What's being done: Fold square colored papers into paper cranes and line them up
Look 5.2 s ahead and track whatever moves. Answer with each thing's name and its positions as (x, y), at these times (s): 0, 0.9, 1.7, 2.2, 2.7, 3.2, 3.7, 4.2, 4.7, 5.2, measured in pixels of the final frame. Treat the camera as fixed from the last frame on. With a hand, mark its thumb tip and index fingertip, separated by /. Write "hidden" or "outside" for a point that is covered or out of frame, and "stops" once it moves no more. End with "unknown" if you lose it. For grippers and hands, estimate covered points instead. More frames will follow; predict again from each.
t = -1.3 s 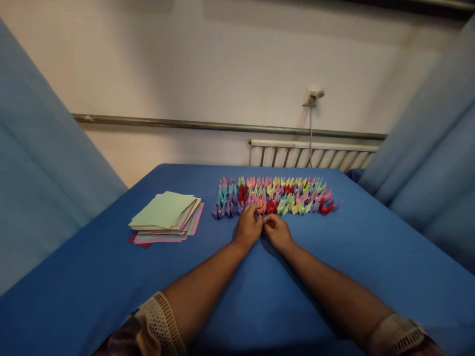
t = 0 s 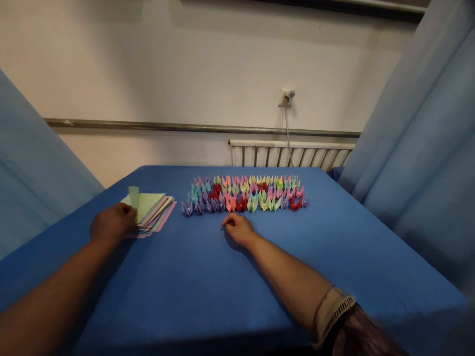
light green square paper sheet: (133, 201) (235, 237) (239, 250) (241, 240) (240, 229) (240, 231) (241, 229) (237, 226) (241, 230) (242, 226)
left hand: (136, 210)/(133, 215) (225, 227)/(222, 224) (227, 240)/(229, 224) (224, 244)/(231, 240) (228, 234)/(227, 229) (226, 235)/(227, 224) (232, 236)/(230, 221) (228, 229)/(227, 218) (227, 229)/(229, 230) (225, 226)/(226, 225)
right hand: (228, 227)/(222, 226) (247, 216)/(245, 220) (253, 241)/(255, 237) (252, 236)/(256, 232) (248, 236)/(252, 230) (244, 238)/(254, 227) (244, 238)/(253, 226) (243, 230)/(249, 230) (243, 226)/(246, 233) (246, 223)/(250, 230)

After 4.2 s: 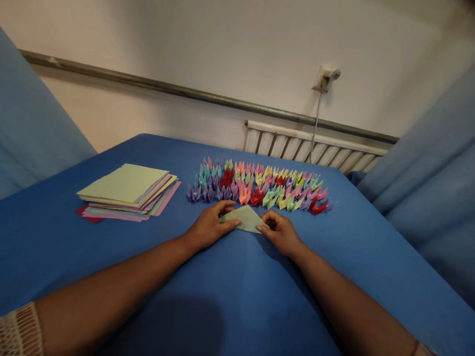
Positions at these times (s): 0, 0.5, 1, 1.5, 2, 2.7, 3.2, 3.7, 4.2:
light green square paper sheet: (246, 220) (252, 225) (253, 221) (256, 219) (256, 225) (256, 224) (257, 220) (247, 224) (250, 223)
left hand: (240, 223)/(238, 209) (241, 224)/(241, 225) (239, 221)/(238, 219) (231, 214)/(233, 209) (246, 246)/(256, 226) (248, 265)/(259, 235) (248, 267)/(260, 237) (235, 263)/(234, 221) (246, 269)/(246, 226)
right hand: (256, 227)/(263, 228) (260, 223)/(261, 231) (264, 220)/(265, 228) (266, 217)/(269, 225) (259, 223)/(265, 230) (261, 267)/(264, 239) (240, 240)/(245, 218) (241, 251)/(256, 221) (243, 251)/(258, 221)

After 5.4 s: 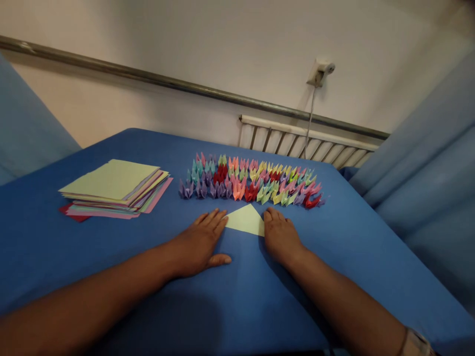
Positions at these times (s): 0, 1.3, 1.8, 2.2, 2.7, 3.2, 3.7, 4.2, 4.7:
light green square paper sheet: (247, 221) (243, 236) (239, 243) (237, 238) (239, 225) (236, 225) (235, 223) (236, 226) (235, 229)
left hand: (231, 259)/(230, 220) (227, 235)/(230, 242) (223, 242)/(237, 235) (223, 240)/(229, 241) (225, 239)/(229, 238) (223, 230)/(228, 215) (229, 231)/(229, 207) (232, 225)/(232, 228) (232, 222)/(230, 231)
right hand: (270, 225)/(265, 216) (254, 215)/(256, 203) (253, 228)/(253, 217) (267, 231)/(255, 217) (256, 239)/(251, 239) (254, 228)/(259, 217) (248, 229)/(255, 230) (248, 230)/(247, 230) (250, 228)/(254, 238)

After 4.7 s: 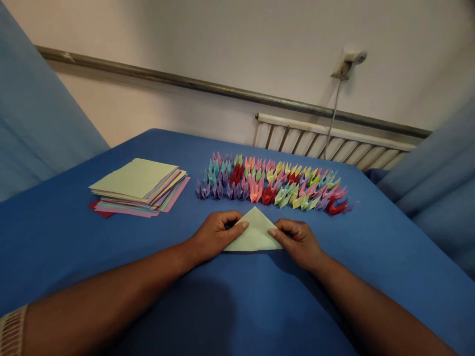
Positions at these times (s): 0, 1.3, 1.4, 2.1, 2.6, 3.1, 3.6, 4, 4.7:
light green square paper sheet: (254, 232) (254, 219) (253, 219) (253, 220) (260, 221) (258, 219) (253, 220) (254, 218) (260, 221)
left hand: (250, 225)/(247, 234) (240, 219)/(243, 216) (236, 219)/(239, 211) (257, 273)/(246, 222) (263, 272)/(262, 225) (263, 272)/(267, 235) (240, 261)/(233, 223) (279, 265)/(269, 218) (261, 240)/(251, 206)
right hand: (270, 232)/(273, 243) (247, 260)/(250, 224) (245, 264)/(249, 226) (247, 264)/(247, 227) (265, 262)/(267, 227) (268, 234)/(262, 232) (268, 231)/(268, 233) (269, 225)/(268, 223) (280, 218)/(281, 219)

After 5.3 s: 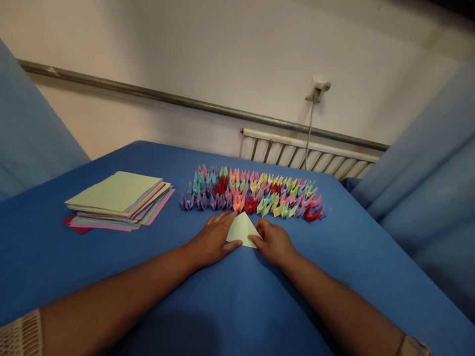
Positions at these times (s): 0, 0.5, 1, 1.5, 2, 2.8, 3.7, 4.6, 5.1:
left hand: (239, 243)/(239, 214) (225, 231)/(239, 216) (230, 234)/(234, 230) (240, 238)/(236, 210) (239, 240)/(237, 214) (237, 239)/(238, 216) (243, 226)/(244, 232) (240, 231)/(239, 230) (244, 244)/(248, 220)
right hand: (252, 237)/(254, 230) (267, 235)/(260, 227) (259, 229)/(259, 225) (253, 240)/(249, 222) (251, 242)/(257, 224) (249, 247)/(249, 245) (252, 230)/(252, 237) (257, 223)/(258, 225) (231, 268)/(236, 232)

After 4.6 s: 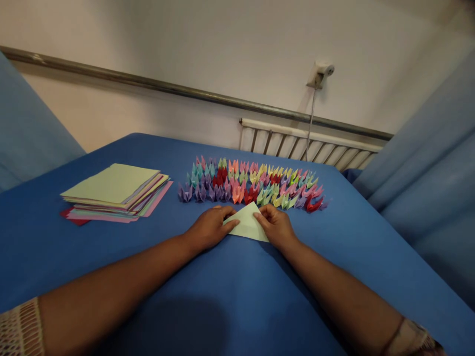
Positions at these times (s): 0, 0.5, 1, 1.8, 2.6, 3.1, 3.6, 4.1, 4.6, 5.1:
light green square paper sheet: (249, 222) (247, 220) (239, 224) (240, 222) (243, 221) (251, 213) (249, 223) (254, 238) (253, 222) (252, 225)
left hand: (239, 222)/(238, 221) (243, 234)/(247, 211) (219, 272)/(215, 234) (231, 246)/(221, 225) (241, 229)/(238, 205) (247, 215)/(245, 209) (243, 215)/(238, 207) (247, 286)/(262, 238) (236, 228)/(234, 226) (238, 236)/(247, 218)
right hand: (256, 214)/(257, 216) (230, 258)/(235, 223) (236, 254)/(237, 228) (250, 242)/(243, 236) (255, 233)/(259, 230) (266, 220)/(266, 212) (263, 225)/(260, 212) (267, 232)/(261, 229) (280, 234)/(266, 226) (261, 227)/(266, 208)

